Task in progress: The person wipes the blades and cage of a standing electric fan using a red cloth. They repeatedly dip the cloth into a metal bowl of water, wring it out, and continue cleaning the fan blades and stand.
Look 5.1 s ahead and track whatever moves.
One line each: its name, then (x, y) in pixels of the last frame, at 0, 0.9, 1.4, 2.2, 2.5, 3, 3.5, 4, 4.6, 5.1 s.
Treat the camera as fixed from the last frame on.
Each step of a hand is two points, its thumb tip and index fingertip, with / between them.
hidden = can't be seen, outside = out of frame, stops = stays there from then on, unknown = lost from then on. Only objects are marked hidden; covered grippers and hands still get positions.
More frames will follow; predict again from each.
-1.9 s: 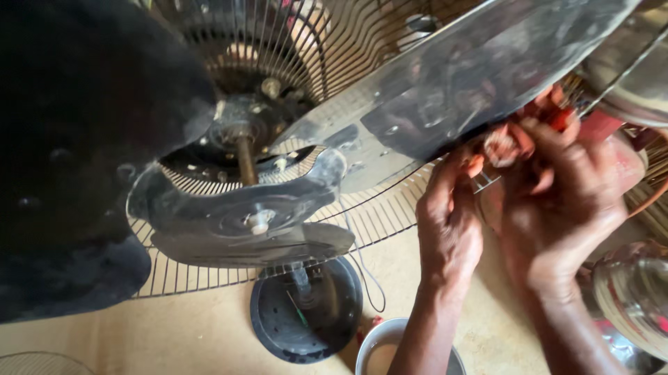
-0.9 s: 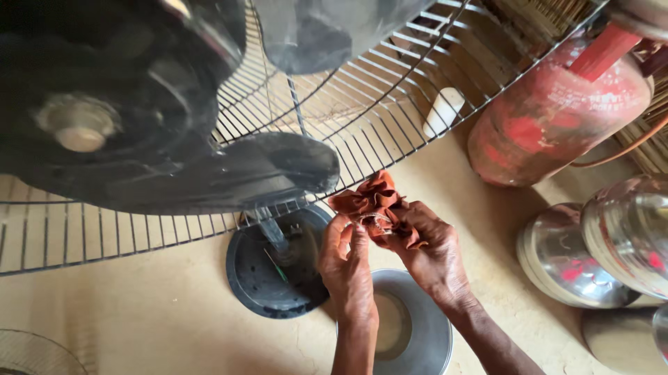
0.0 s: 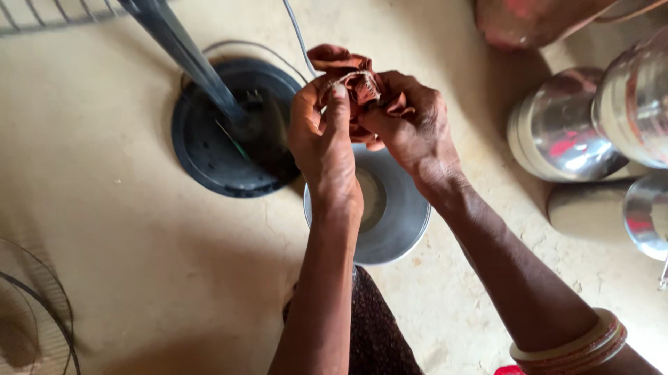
red cloth: (355, 92) (351, 201) (344, 208) (331, 214) (340, 225) (334, 212) (335, 214) (352, 204) hidden hidden
left hand: (337, 90)/(335, 81) (340, 192)/(342, 187) (334, 213)/(335, 202) (318, 208)/(319, 207) (316, 212)/(321, 212) (317, 211)/(324, 211) (315, 202)/(326, 204) (353, 195)/(354, 189) (377, 210)/(370, 208) (380, 204)/(376, 206)
right hand: (363, 111)/(364, 92) (363, 196)/(356, 190) (351, 204)/(351, 189) (337, 212)/(333, 209) (346, 209)/(340, 208) (336, 208)/(343, 189) (340, 218)/(333, 213) (359, 193)/(347, 196) (376, 200)/(358, 201) (379, 205)/(364, 205)

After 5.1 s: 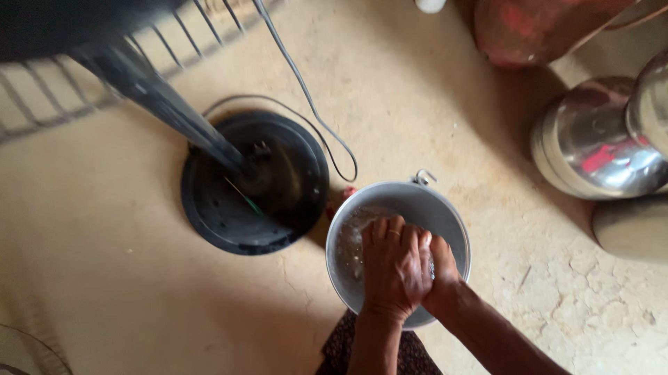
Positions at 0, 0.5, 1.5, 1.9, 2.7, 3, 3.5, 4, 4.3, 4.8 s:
red cloth: hidden hidden (392, 233) (390, 233) (296, 206) (264, 103) (226, 52) (215, 83) (223, 61) (201, 43)
left hand: (427, 237)/(419, 240) (431, 237)/(425, 232) (366, 221)/(368, 204) (347, 225)/(348, 212) (283, 214)/(283, 206) (242, 123)/(234, 105) (178, 22)/(181, 28) (184, 63)/(194, 70) (200, 63)/(143, 37) (188, 72)/(134, 31)
right hand: (417, 238)/(396, 240) (407, 235)/(394, 234) (405, 212)/(392, 201) (427, 209)/(414, 187) (312, 219)/(302, 202) (272, 120)/(266, 108) unknown

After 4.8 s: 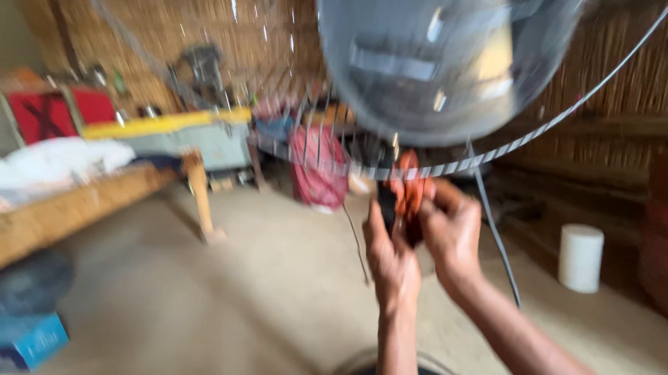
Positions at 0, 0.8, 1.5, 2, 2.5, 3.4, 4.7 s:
red cloth: (410, 196) (393, 204) (440, 199) (414, 200) (421, 225) (424, 253) (394, 171)
left hand: (394, 216)/(373, 190) (374, 232)/(381, 217) (402, 211)/(397, 192) (397, 226)/(391, 213) (409, 233)/(391, 214) (412, 237)/(395, 220) (395, 224)/(402, 209)
right hand: (419, 194)/(408, 186) (402, 216)/(400, 205) (453, 183)/(438, 175) (409, 200)/(414, 196) (426, 218)/(415, 201) (428, 236)/(418, 227) (398, 191)/(388, 162)

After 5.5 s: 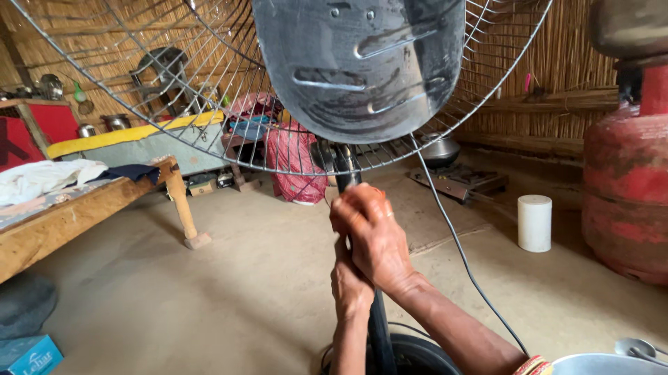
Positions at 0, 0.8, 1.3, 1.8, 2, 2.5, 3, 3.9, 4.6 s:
red cloth: (353, 208) (389, 288) (372, 208) (368, 226) (363, 233) (372, 196) (350, 138) (346, 160) (376, 147)
left hand: (372, 245)/(344, 226) (362, 239)/(350, 225) (367, 246)/(345, 224) (362, 237)/(361, 222) (354, 230)/(354, 224) (337, 185)/(326, 164) (330, 170)/(348, 176) (326, 175)/(342, 180) (358, 133)/(357, 121)
right hand: (349, 229)/(338, 204) (388, 271)/(377, 266) (381, 196)/(373, 179) (377, 212)/(367, 203) (369, 212)/(363, 220) (380, 202)/(379, 176) (351, 165)/(356, 120) (337, 178)/(337, 160) (381, 141)/(369, 119)

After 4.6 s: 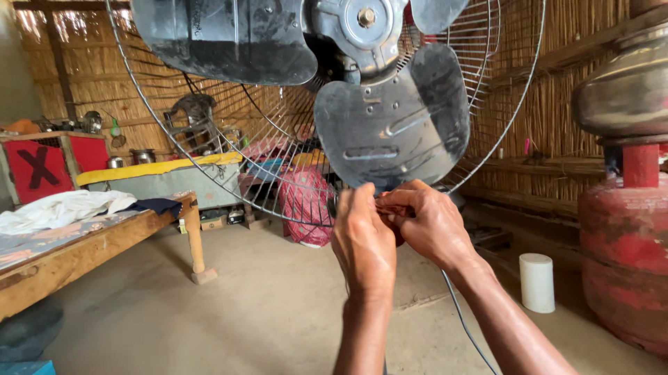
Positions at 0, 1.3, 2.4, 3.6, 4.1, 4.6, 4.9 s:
red cloth: (390, 214) (397, 148) (400, 166) (404, 186) (445, 163) (387, 187) (379, 184)
three-blade metal fan rotor: (366, 21) (374, 41) (356, 39) (356, 34) (352, 35) (357, 31) (343, 39)
left hand: (376, 203)/(376, 193) (369, 140)/(366, 100) (353, 129)/(356, 105) (340, 132)/(353, 98) (334, 134)/(348, 99) (344, 170)/(352, 177) (340, 182)/(353, 181)
right hand: (394, 209)/(386, 191) (401, 152)/(397, 129) (403, 166)/(400, 144) (413, 190)/(406, 167) (447, 161)/(453, 143) (393, 194)/(391, 171) (387, 191)/(381, 170)

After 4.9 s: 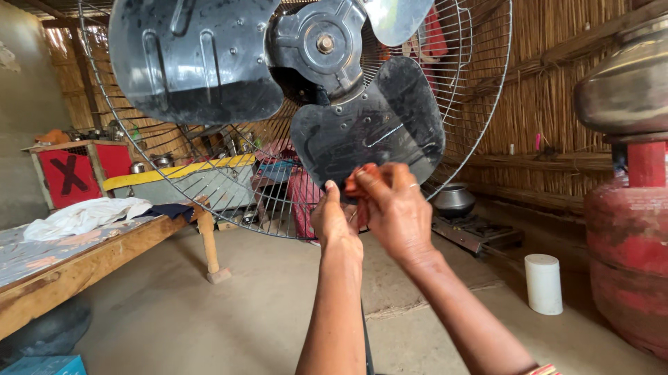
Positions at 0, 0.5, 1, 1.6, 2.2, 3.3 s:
red cloth: (361, 185) (370, 178) (357, 175) (340, 196) (361, 169) (302, 115)
three-blade metal fan rotor: (326, 44) (332, 46) (327, 50) (324, 49) (342, 46) (371, 43)
left hand: (328, 183)/(342, 182) (316, 188)/(323, 186) (312, 197)/(319, 196) (311, 204)/(294, 189) (321, 203)/(325, 200) (344, 205)/(342, 198)
right hand: (369, 193)/(362, 172) (378, 179)/(371, 159) (363, 187)/(354, 163) (348, 196)/(343, 176) (366, 178)/(356, 151) (310, 131)/(291, 113)

